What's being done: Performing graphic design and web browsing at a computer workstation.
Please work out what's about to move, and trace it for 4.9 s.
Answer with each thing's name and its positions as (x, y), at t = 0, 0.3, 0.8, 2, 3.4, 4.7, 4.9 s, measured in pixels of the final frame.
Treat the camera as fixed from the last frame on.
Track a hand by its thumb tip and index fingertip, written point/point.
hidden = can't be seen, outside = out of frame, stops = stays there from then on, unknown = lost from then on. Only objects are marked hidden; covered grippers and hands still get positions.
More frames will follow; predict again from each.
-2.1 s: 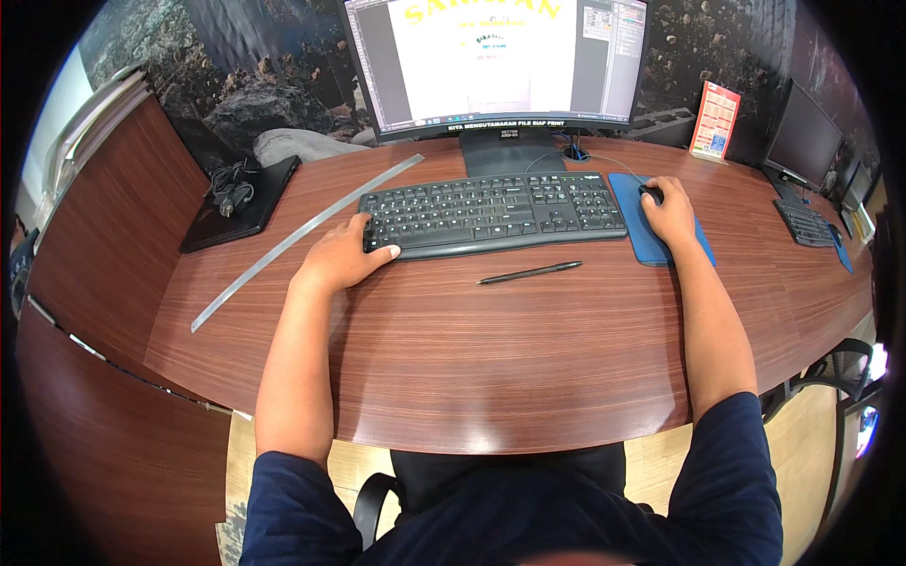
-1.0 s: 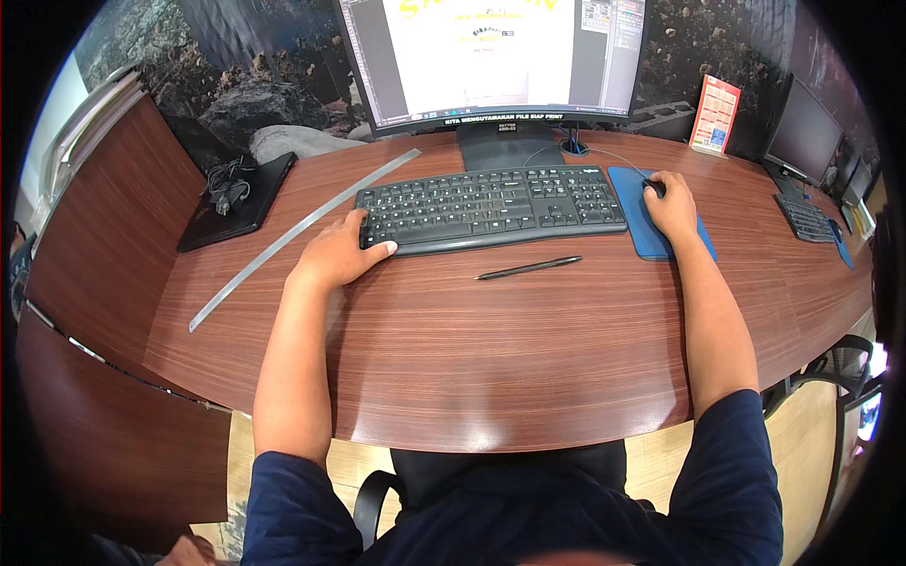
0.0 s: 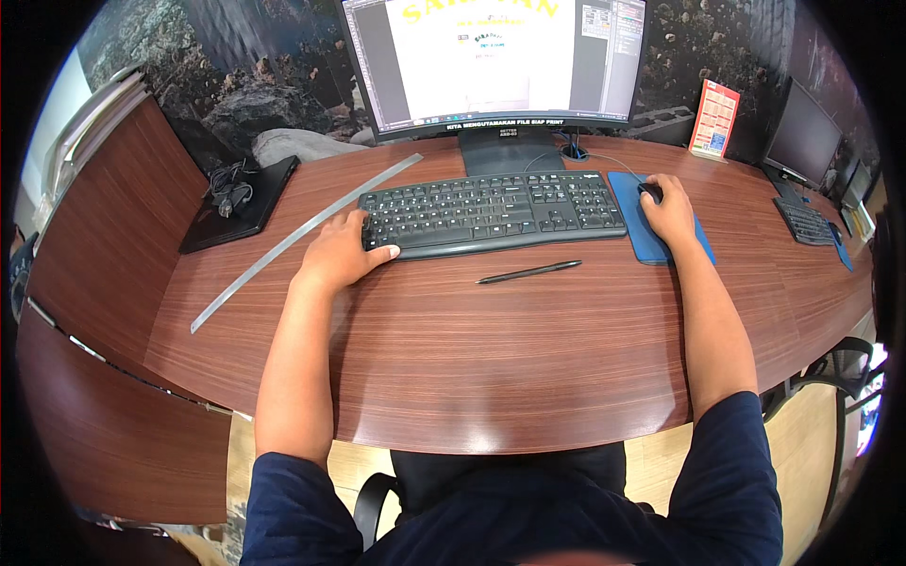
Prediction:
left hand: (392, 251)/(362, 217) (392, 253)/(380, 238) (391, 253)/(380, 243) (410, 246)/(412, 201) (429, 242)/(420, 183) (366, 228)/(358, 197) (369, 226)/(368, 197)

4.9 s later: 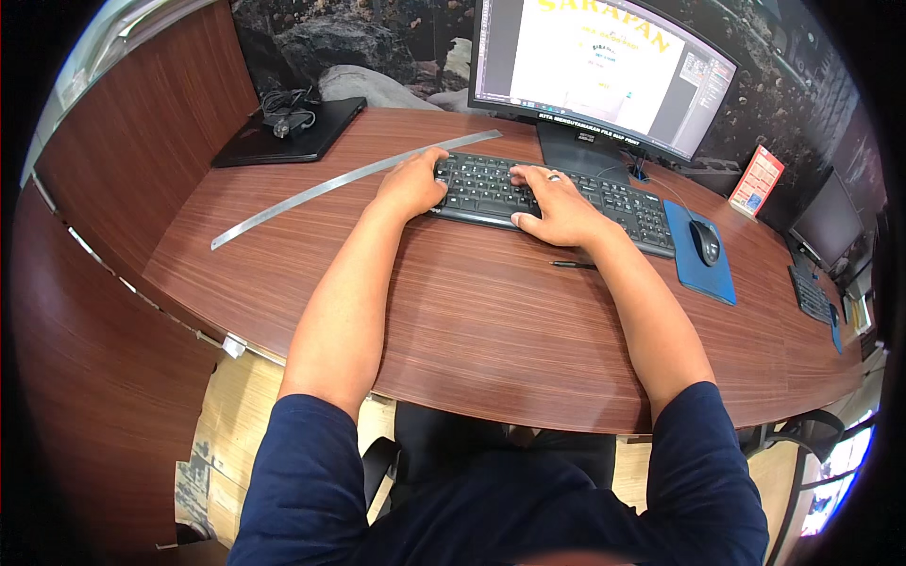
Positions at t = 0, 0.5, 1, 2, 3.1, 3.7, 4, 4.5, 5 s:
left hand: (437, 184)/(441, 156) (444, 174)/(451, 170) (469, 205)/(436, 161) (460, 213)/(433, 165) (460, 214)/(433, 166) unknown
right hand: (516, 219)/(516, 173) (541, 219)/(535, 192) (663, 235)/(668, 220) (690, 226)/(694, 218) (616, 199)/(616, 175) (535, 185)/(520, 174) (566, 188)/(557, 171) (673, 255)/(675, 237) (699, 222)/(705, 215)

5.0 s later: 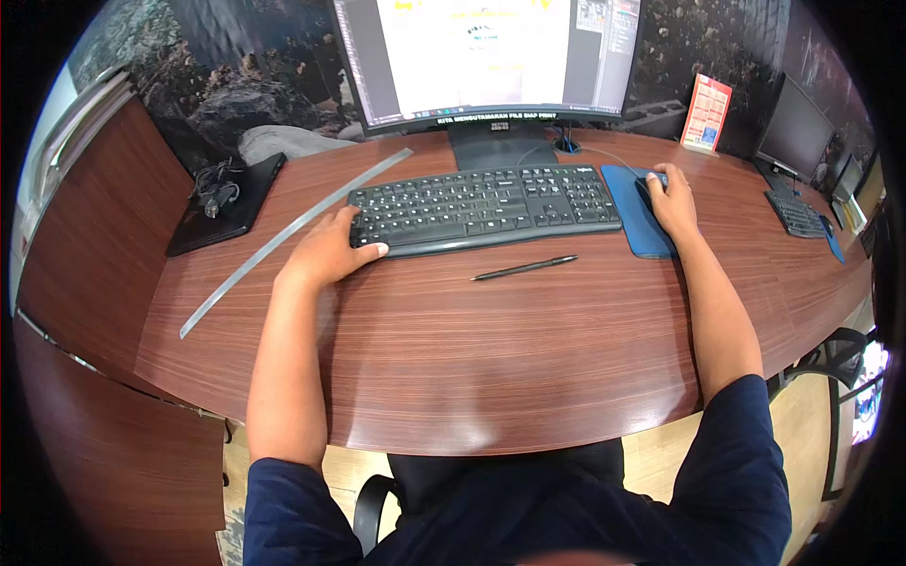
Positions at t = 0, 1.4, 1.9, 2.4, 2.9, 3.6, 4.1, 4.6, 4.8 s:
right hand: (651, 178)/(657, 168) (638, 188)/(641, 175) (640, 190)/(641, 174) (643, 191)/(647, 176) (613, 199)/(607, 186) stops

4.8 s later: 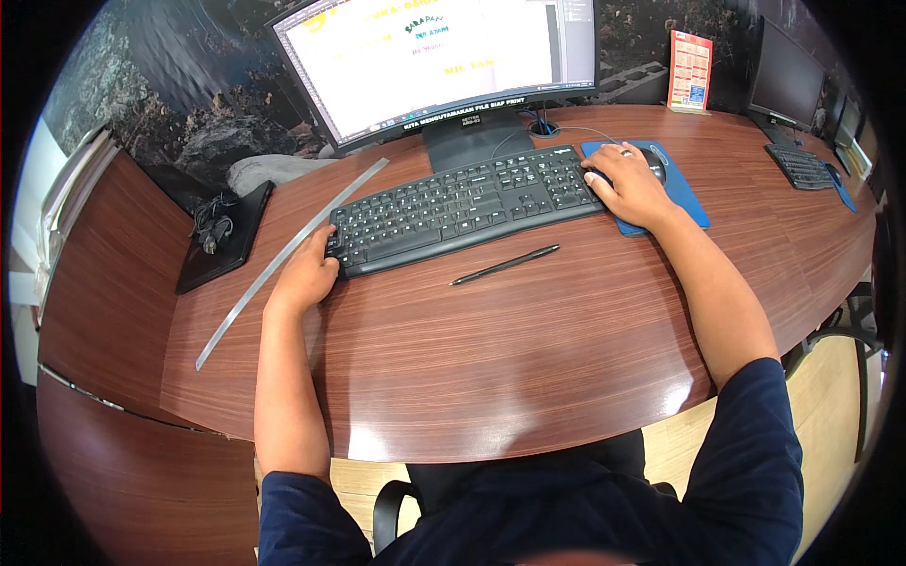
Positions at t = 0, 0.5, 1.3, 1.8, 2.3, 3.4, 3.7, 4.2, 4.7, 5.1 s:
black wired computer mouse: (651, 164) (641, 159) stops

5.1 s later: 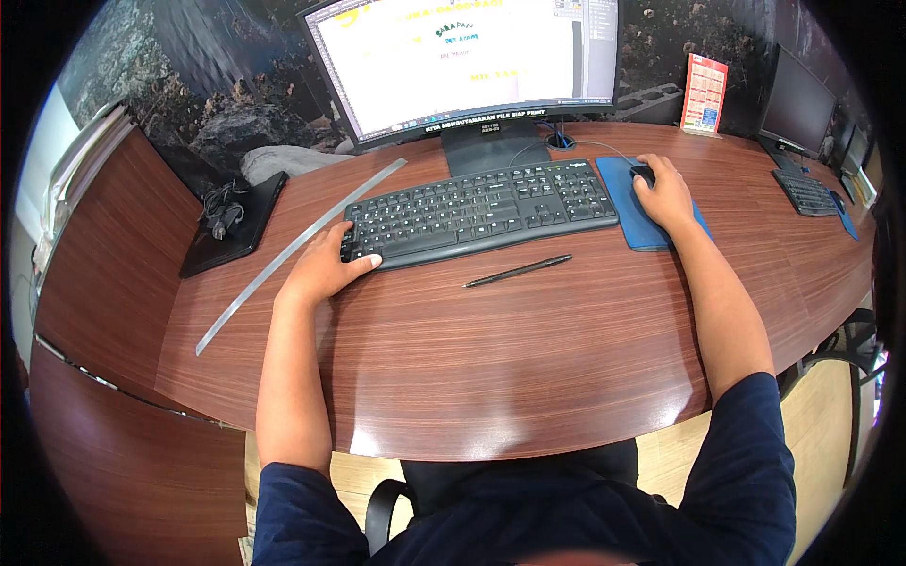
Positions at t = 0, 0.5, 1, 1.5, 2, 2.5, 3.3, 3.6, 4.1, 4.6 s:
left hand: (378, 263)/(346, 224) (378, 262)/(346, 224) (379, 262)/(346, 225) (338, 254)/(347, 217) (358, 240)/(345, 217) (362, 243)/(346, 219) unknown

